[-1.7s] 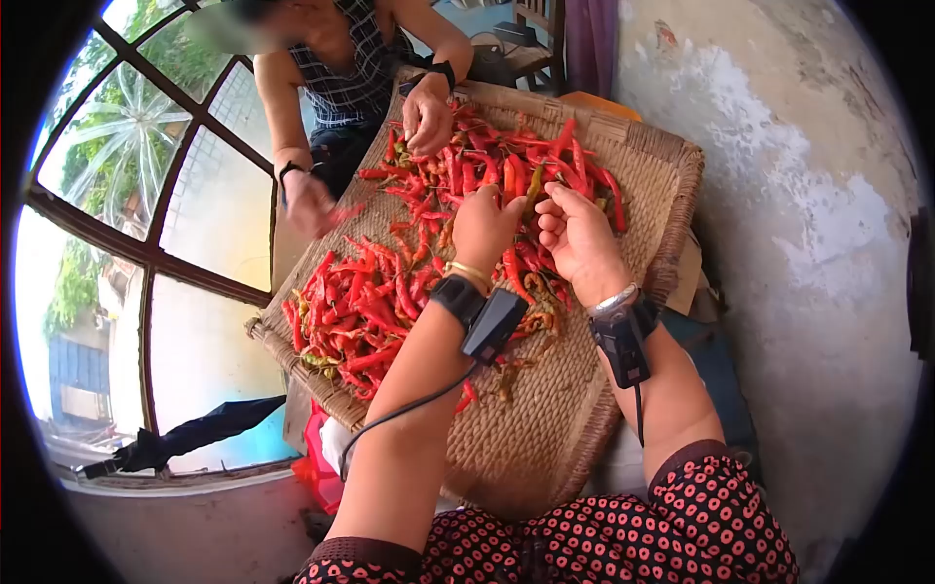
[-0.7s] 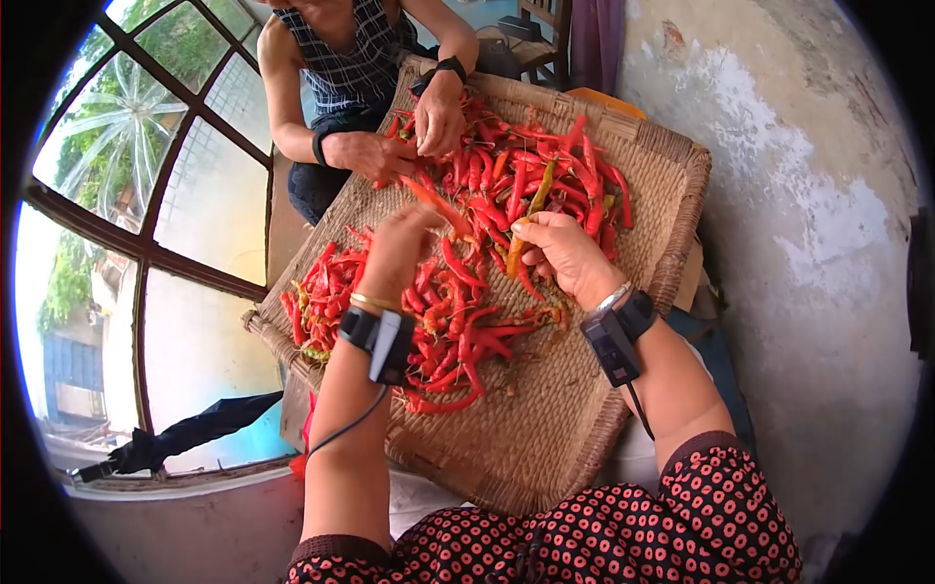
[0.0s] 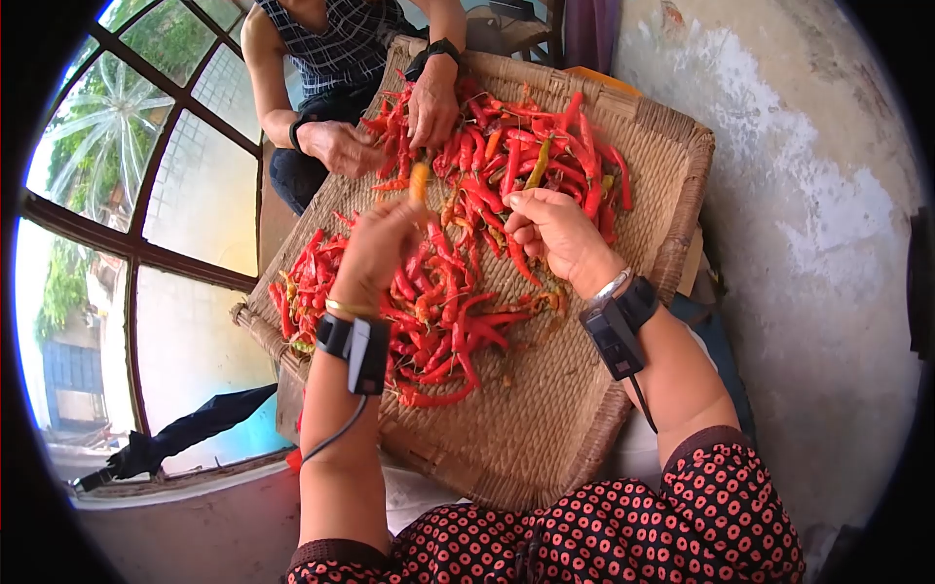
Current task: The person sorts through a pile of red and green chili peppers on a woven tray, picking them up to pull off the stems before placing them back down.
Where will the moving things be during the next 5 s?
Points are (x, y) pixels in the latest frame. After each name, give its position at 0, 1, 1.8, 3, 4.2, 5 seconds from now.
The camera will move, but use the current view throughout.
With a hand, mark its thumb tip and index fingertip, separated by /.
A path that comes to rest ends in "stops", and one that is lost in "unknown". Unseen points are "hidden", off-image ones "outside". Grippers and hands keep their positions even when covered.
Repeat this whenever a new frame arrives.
left hand: (418, 205)/(430, 215) (453, 259)/(443, 243) (473, 316)/(475, 293) (443, 280)/(443, 277) (451, 269)/(450, 248) (483, 313)/(479, 297)
right hand: (515, 198)/(510, 205) (511, 199)/(505, 207) (502, 277)/(502, 265) (501, 277)/(511, 267) (503, 335)/(507, 316) (479, 290)/(481, 286)

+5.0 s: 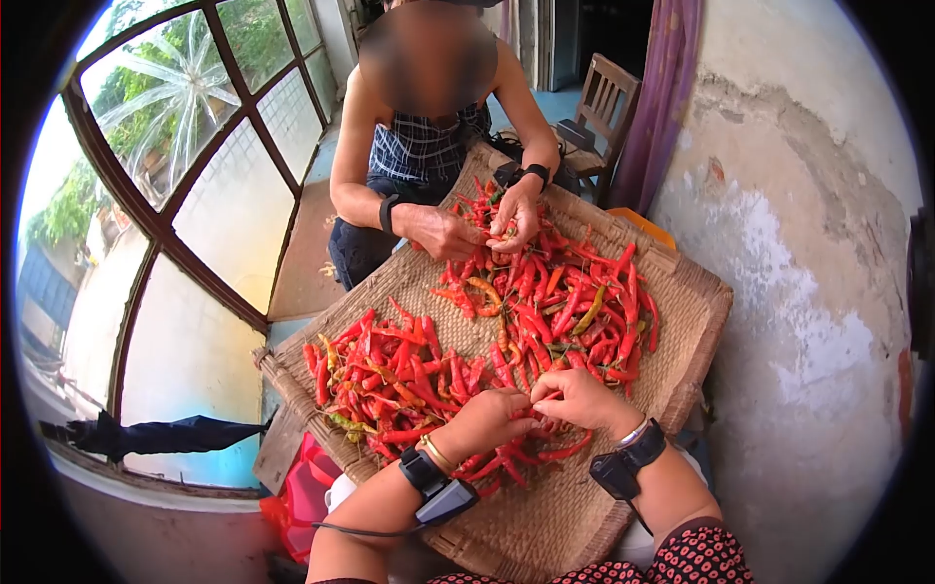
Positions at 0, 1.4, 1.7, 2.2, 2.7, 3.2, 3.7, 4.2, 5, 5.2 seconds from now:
thin brownish-green chili pepper: hidden hidden hidden hidden hidden hidden (529, 406) (492, 329) (476, 306) (476, 306)
long red chili pepper: hidden hidden hidden hidden hidden hidden hidden hidden (515, 433) (537, 404)
left hand: (532, 426)/(530, 412) (515, 386)/(510, 400) (494, 367)/(489, 342) (510, 435)/(517, 411) (533, 397)/(531, 395) (507, 373)/(504, 367) (530, 419)/(533, 402) (488, 336)/(498, 339) (499, 427)/(493, 411) (527, 419)/(528, 401)
right hand: (536, 407)/(536, 404) (566, 346)/(556, 337) (558, 369)/(557, 364) (559, 379)/(554, 375) (533, 390)/(532, 382) (547, 425)/(555, 414) (542, 408)/(544, 403) (551, 374)/(555, 370) (533, 417)/(536, 411) (548, 393)/(549, 388)

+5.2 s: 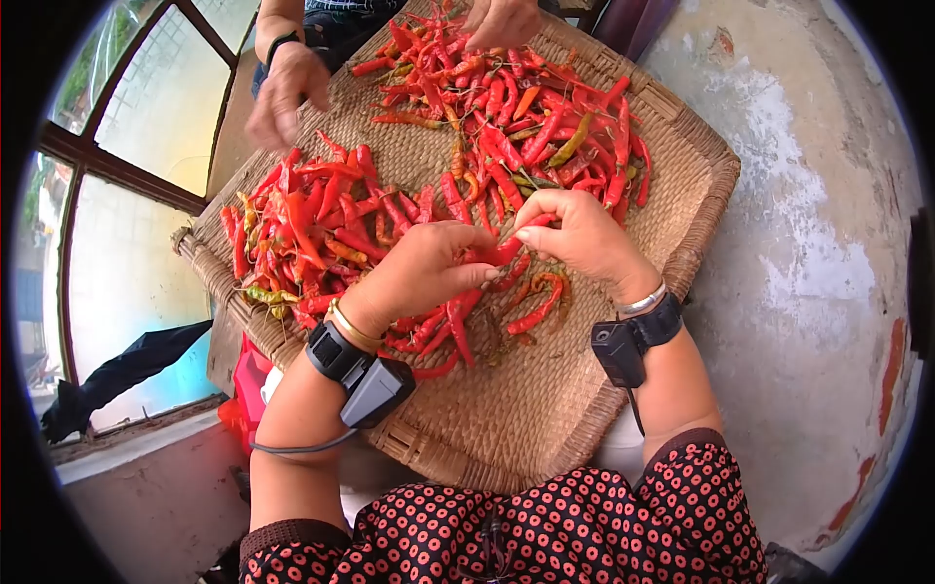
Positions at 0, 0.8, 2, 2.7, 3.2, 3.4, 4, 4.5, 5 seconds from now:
long red chili pepper: (505, 253) (513, 249) (519, 223) (458, 151) (461, 127) (417, 85) (389, 113) stops
wrinkled red chili pepper: hidden hidden hidden hidden hidden hidden (518, 261) (420, 110) (424, 117)
left hand: (493, 274)/(493, 247) (499, 285)/(501, 269) (493, 255)/(493, 236) (450, 193)/(459, 201) (435, 182)/(440, 188) (401, 140)/(377, 103) (508, 280)/(501, 295) (435, 170)/(432, 155) (480, 290)/(467, 267)
right hand: (520, 238)/(522, 232) (529, 222)/(532, 216) (551, 194)/(548, 189) (498, 285)/(506, 288) (503, 297)/(515, 294) (499, 288)/(514, 286) (511, 223)/(520, 239) (524, 246)/(524, 235) (553, 283)/(564, 268)

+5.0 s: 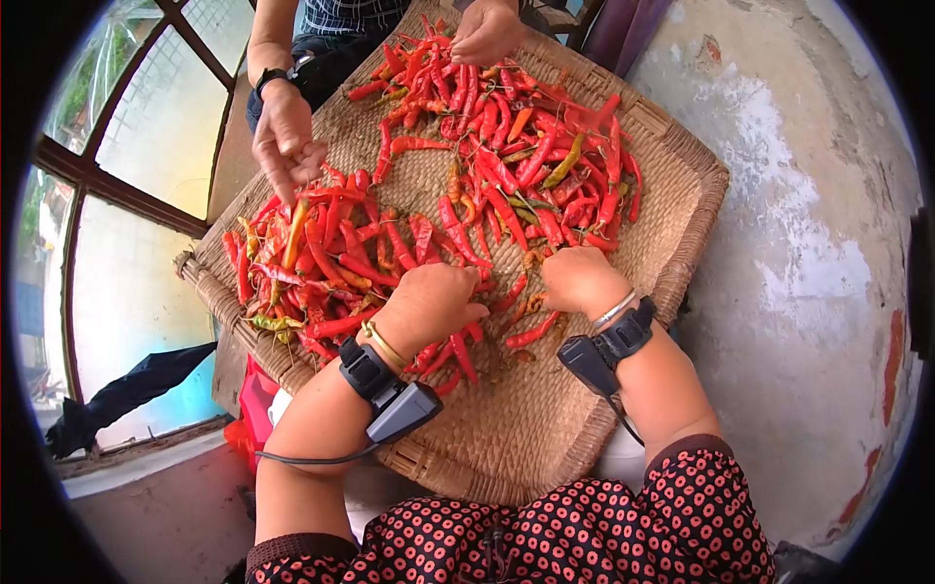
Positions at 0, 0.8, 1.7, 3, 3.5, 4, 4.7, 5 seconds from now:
curved red chili pepper: (532, 333) (507, 269) (415, 145) hidden hidden hidden hidden hidden
bent red chili pepper: hidden hidden hidden (493, 273) (514, 277) (455, 158) stops
left hand: (479, 311)/(466, 289) (504, 290)/(498, 298) (383, 172)/(399, 171) (491, 286)/(491, 265) (516, 287)/(515, 295) (458, 217)/(466, 216) (463, 281)/(451, 275) (462, 284)/(449, 278)
right hand: (550, 301)/(561, 286) (532, 231)/(529, 235) (532, 281)/(530, 274) (517, 263)/(518, 259) (529, 232)/(533, 221) (519, 303)/(517, 290) (517, 290)/(519, 290) (519, 298)/(519, 296)

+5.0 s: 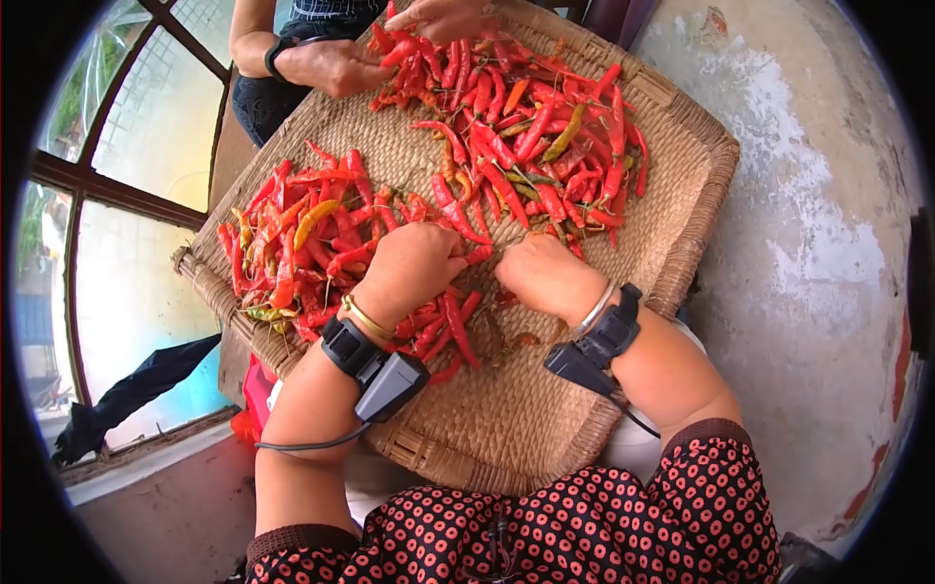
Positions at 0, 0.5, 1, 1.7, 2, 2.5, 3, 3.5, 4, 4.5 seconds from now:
red chili pepper: (476, 255) (347, 250) hidden hidden hidden hidden hidden hidden hidden hidden
short crinkled red chili pepper: hidden hidden hidden (491, 207) (498, 227) (397, 141) stops
slender red chili pepper: hidden hidden hidden hidden hidden hidden hidden (504, 229) (433, 156) (434, 137)
left hand: (459, 265)/(445, 259) (508, 281)/(499, 269) (421, 158)/(425, 155) (484, 215)/(492, 213) (502, 266)/(500, 273) (466, 207)/(469, 197) (472, 240)/(459, 195) (491, 243)/(489, 237) (410, 160)/(426, 166) (481, 236)/(482, 216)
right hand: (520, 278)/(520, 277) (509, 226)/(511, 229) (508, 270)/(506, 250) (507, 228)/(510, 227) (507, 205)/(505, 212) (518, 204)/(518, 185) (503, 243)/(497, 209) (500, 220)/(502, 231) (511, 230)/(523, 227) (516, 253)/(519, 248)

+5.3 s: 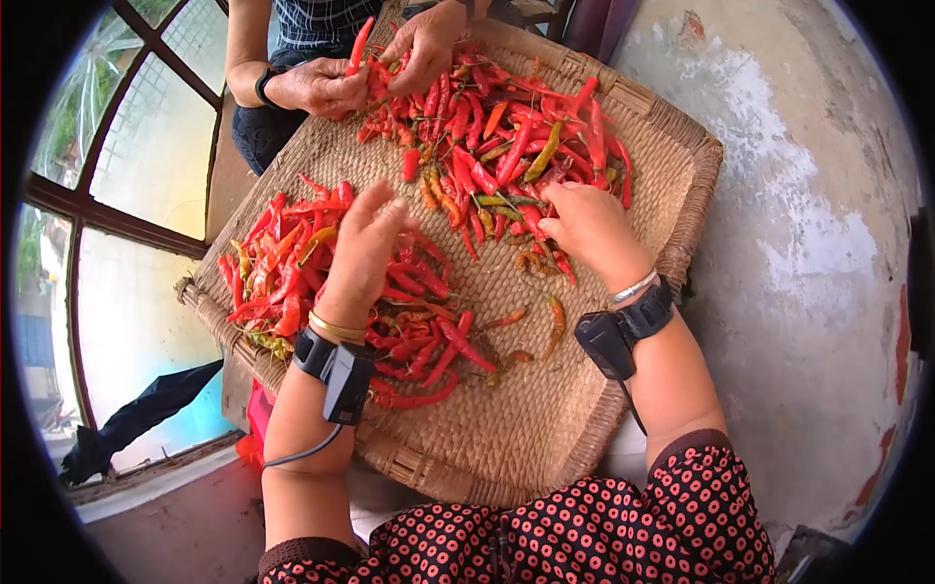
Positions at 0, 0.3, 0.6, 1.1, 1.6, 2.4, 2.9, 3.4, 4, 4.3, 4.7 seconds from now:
yellow-green chili pepper: (498, 201) (498, 201) (497, 216) (494, 253) (378, 152) (378, 152) hidden hidden hidden hidden hidden
red chili pepper: hidden hidden hidden hidden hidden (463, 251) (395, 183) stops
small orange chili pepper: hidden hidden hidden hidden hidden (484, 249) (484, 249) (484, 249) (479, 267) (459, 247) hidden
left hand: (398, 199)/(397, 185) (473, 263)/(478, 253) (468, 263)/(469, 241) (488, 289)/(489, 288) (475, 260)/(479, 243) (468, 248)/(466, 247) (456, 235)/(461, 218) (462, 264)/(462, 269) (478, 269)/(482, 254) (439, 248)/(443, 247) (454, 257)/(449, 225)
right hand: (545, 221)/(551, 204) (530, 218)/(542, 207) (524, 236)/(537, 235) (521, 235)/(524, 250) (528, 228)/(544, 218) (506, 258)/(511, 250) (513, 251)/(521, 249) (507, 234)/(511, 245) (490, 270)/(493, 256) (487, 244)/(487, 241) (480, 270)/(476, 241)

